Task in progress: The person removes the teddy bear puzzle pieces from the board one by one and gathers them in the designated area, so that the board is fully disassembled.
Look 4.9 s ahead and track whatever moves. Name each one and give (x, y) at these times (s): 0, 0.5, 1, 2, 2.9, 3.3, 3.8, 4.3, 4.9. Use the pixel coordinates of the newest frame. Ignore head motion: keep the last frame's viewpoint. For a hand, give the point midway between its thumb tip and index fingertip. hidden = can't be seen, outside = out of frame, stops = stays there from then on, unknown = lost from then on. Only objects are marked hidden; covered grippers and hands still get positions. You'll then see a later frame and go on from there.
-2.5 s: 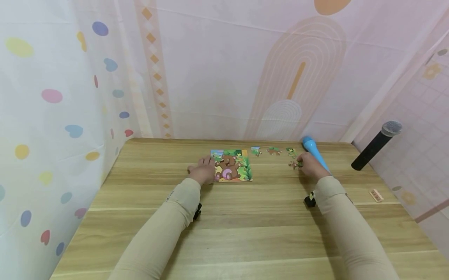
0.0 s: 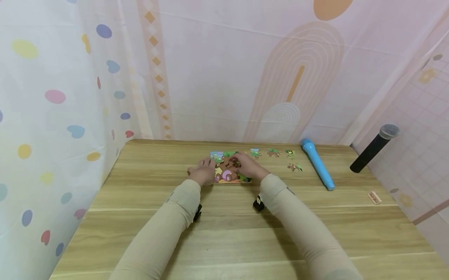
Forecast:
brown puzzle piece with bear face: (230, 165) (231, 165) (230, 165) (228, 165) (236, 162) (246, 160) (262, 162) (275, 164) (277, 165)
right hand: (221, 164) (221, 163) (221, 163) (222, 162) (227, 159) (237, 158) (251, 158) (263, 161) (267, 166)

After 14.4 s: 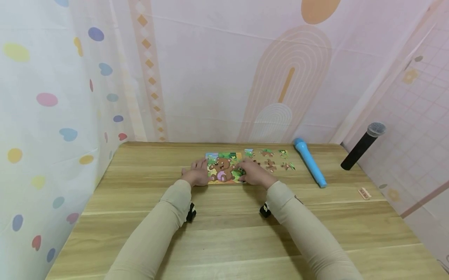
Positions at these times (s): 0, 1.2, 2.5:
right hand: (225, 174) (226, 173) (235, 170)

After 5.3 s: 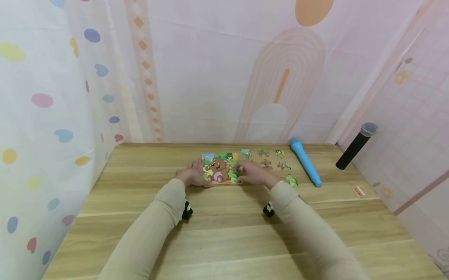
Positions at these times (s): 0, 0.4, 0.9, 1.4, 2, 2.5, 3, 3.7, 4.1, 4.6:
pink and brown puzzle piece: (221, 177) (221, 177) (221, 177) (222, 177) (222, 177) (221, 177) (221, 176) (238, 176) (251, 175) (266, 175)
right hand: (226, 173) (214, 177) (213, 178) (213, 176) (214, 175) (214, 174) (215, 174) (232, 174) (244, 172) (258, 174)

